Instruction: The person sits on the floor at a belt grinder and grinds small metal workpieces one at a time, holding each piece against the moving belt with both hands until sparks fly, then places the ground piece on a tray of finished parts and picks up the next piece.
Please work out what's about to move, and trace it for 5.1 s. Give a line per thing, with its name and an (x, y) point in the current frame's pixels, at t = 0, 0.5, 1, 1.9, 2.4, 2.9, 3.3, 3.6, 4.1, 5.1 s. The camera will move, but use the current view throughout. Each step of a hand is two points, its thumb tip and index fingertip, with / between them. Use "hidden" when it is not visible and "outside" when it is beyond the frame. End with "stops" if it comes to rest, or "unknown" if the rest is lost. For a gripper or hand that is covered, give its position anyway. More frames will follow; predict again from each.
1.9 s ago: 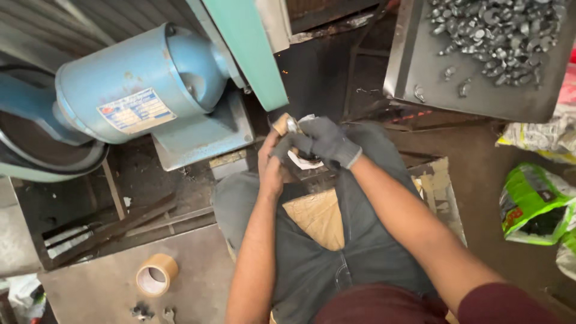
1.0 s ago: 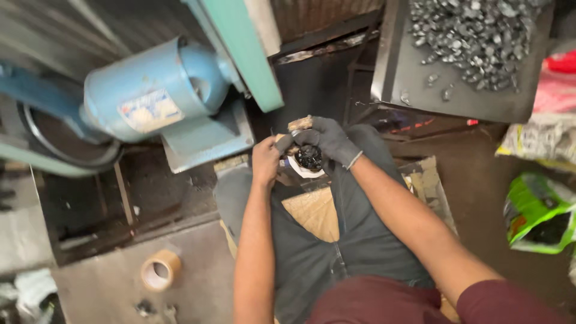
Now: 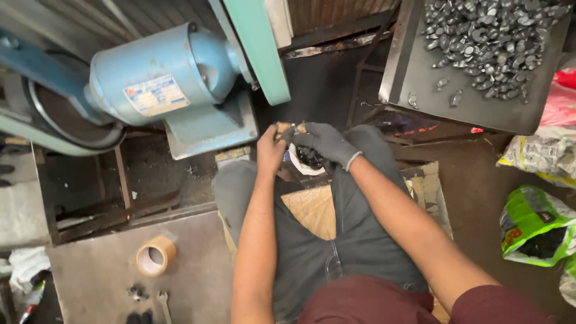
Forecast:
small metal workpiece: (295, 129) (283, 116) (293, 122) hidden hidden hidden hidden hidden hidden hidden
small metal workpiece: (412, 100) (412, 100) (412, 100) (411, 94) (324, 126) (291, 132) (287, 117) (285, 113) (288, 114) (294, 105)
left hand: (283, 136)/(281, 125) (279, 130)/(275, 123) (284, 127)/(289, 124) (311, 156)/(312, 141) (306, 138)/(307, 121) (286, 139)/(272, 115) (279, 136)/(284, 127) (280, 126)/(288, 117) (281, 130)/(287, 121) (278, 125)/(289, 113)
right hand: (297, 139)/(296, 138) (288, 123)/(290, 118) (301, 116)/(302, 115) (408, 92)/(416, 86) (330, 128)/(334, 106) (301, 149)/(297, 143) (289, 126)/(287, 123) (283, 120)/(283, 119) (290, 120)/(289, 125) (296, 101)/(291, 99)

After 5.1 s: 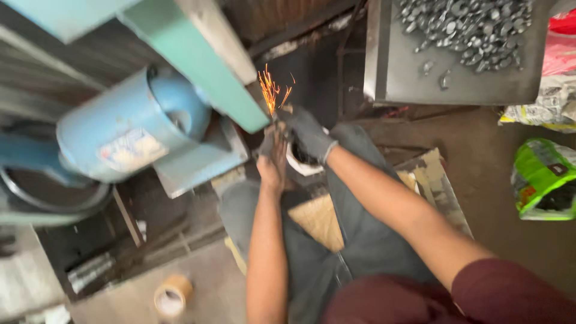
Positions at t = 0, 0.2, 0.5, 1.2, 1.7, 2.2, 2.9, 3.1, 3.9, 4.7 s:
small metal workpiece: (276, 118) (276, 118) (285, 142) (269, 128) (279, 129) (280, 123) hidden hidden hidden hidden
small metal workpiece: (427, 67) (427, 67) (427, 67) (427, 67) (427, 67) (427, 67) (319, 124) (297, 150) (274, 127) (279, 130)
left hand: (265, 140)/(274, 123) (260, 142)/(272, 123) (275, 155)/(272, 141) (265, 141)/(260, 134) (273, 143)/(276, 130) (262, 147)/(272, 135) (299, 146)/(296, 128) (292, 158)/(284, 141) (263, 145)/(271, 129) (270, 143)/(274, 137)
right hand: (277, 113)/(272, 112) (287, 113)/(282, 113) (291, 159)/(296, 151) (272, 136)/(278, 132) (285, 126)/(286, 122) (289, 113)/(288, 106) (327, 124)/(338, 96) (297, 169)/(296, 135) (270, 130)/(276, 133) (287, 127)/(282, 125)

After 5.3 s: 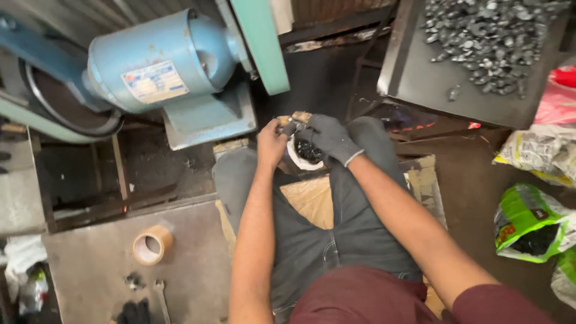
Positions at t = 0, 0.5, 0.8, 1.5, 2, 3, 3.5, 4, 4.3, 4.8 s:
small metal workpiece: (295, 122) (284, 109) (284, 108) (295, 100) hidden hidden hidden hidden hidden hidden
small metal workpiece: (454, 93) (454, 93) (454, 93) (454, 93) (443, 82) (286, 116) (288, 105) (301, 119) (293, 102) (296, 121)
left hand: (285, 132)/(283, 123) (271, 128)/(268, 119) (278, 119)/(275, 117) (277, 118)/(289, 108) (286, 145)/(289, 132) (277, 127)/(271, 115) (279, 118)/(284, 109) (290, 126)/(292, 128) (282, 121)/(289, 112) (285, 132)/(283, 122)
right hand: (300, 133)/(299, 117) (287, 114)/(289, 115) (287, 117)/(292, 112) (297, 87)/(294, 88) (424, 77)/(429, 75) (292, 133)/(292, 135) (283, 111)/(284, 110) (301, 124)/(298, 110) (299, 100)/(295, 99) (296, 134)/(302, 125)

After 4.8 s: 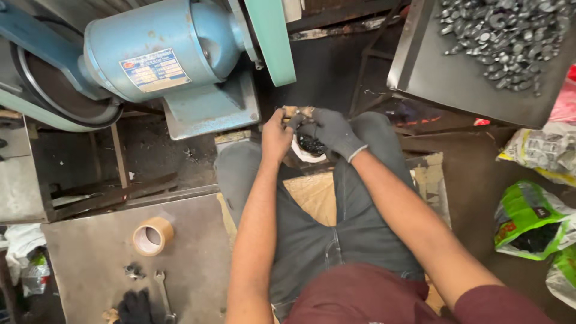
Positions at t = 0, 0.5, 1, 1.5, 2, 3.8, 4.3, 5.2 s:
small metal workpiece: (301, 113) (288, 98) (300, 107) (300, 84) hidden hidden hidden hidden
small metal workpiece: hidden hidden hidden hidden hidden (295, 103) (295, 93) (307, 113)
small bunch of metal workpieces: hidden hidden hidden hidden (531, 82) (417, 70) stops
left hand: (289, 124)/(286, 114) (279, 111)/(278, 103) (285, 115)/(288, 112) (269, 113)/(283, 97) (305, 144)/(309, 130) (292, 113)/(293, 107) (283, 112)/(290, 99) (290, 125)/(292, 122)
right hand: (300, 126)/(307, 117) (292, 97)/(293, 98) (303, 109)/(306, 96) (300, 80)/(305, 69) (514, 66)/(531, 76) (301, 113)/(294, 113) (291, 101)/(297, 104) (305, 120)/(300, 105)

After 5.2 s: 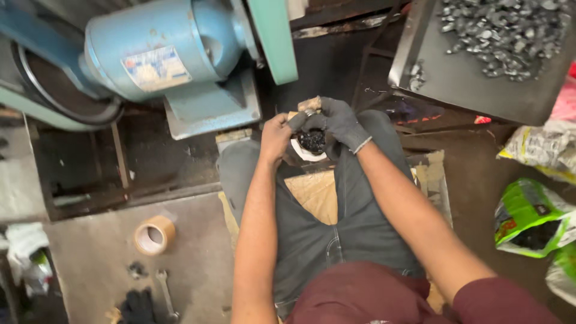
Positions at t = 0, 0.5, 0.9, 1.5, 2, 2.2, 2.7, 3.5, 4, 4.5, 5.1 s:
small metal workpiece: (309, 113) (300, 82) (304, 104) (289, 86) (305, 96) (303, 83) hidden hidden hidden hidden hidden
small metal workpiece: (415, 83) (415, 83) (415, 83) (415, 83) (415, 83) (415, 83) (369, 99) (298, 124) (299, 112) (292, 96) (301, 101)
left hand: (292, 125)/(294, 122) (284, 100)/(295, 89) (291, 115)/(289, 101) (282, 97)/(280, 92) (285, 108)/(291, 99) (285, 97)/(296, 88) (297, 118)/(299, 108) (304, 110)/(296, 98) (291, 127)/(285, 100) (287, 118)/(289, 111) (293, 119)/(296, 109)
right hand: (307, 121)/(302, 105) (307, 76)/(302, 77) (304, 113)/(305, 99) (293, 89)/(296, 95) (307, 95)/(309, 85) (306, 69)/(302, 69) (376, 64)/(381, 61) (313, 126)/(310, 111) (306, 129)/(304, 125) (296, 109)/(298, 115) (302, 117)/(305, 118)

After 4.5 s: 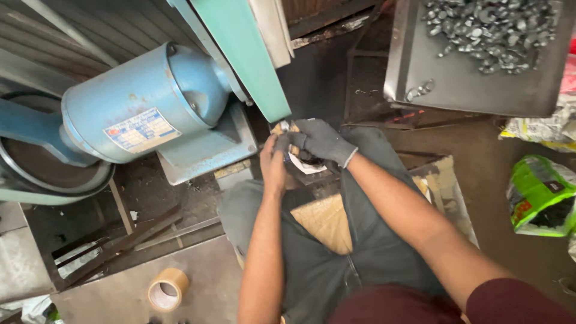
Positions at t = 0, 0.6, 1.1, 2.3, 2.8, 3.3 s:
small metal workpiece: (284, 125) (295, 129) (291, 128) (299, 138) (281, 124) (293, 129)
right hand: (290, 136)/(293, 140) (298, 142)/(300, 141) (297, 141)/(299, 129) (298, 151)/(300, 141) (286, 132)/(285, 128) (296, 132)/(293, 118)

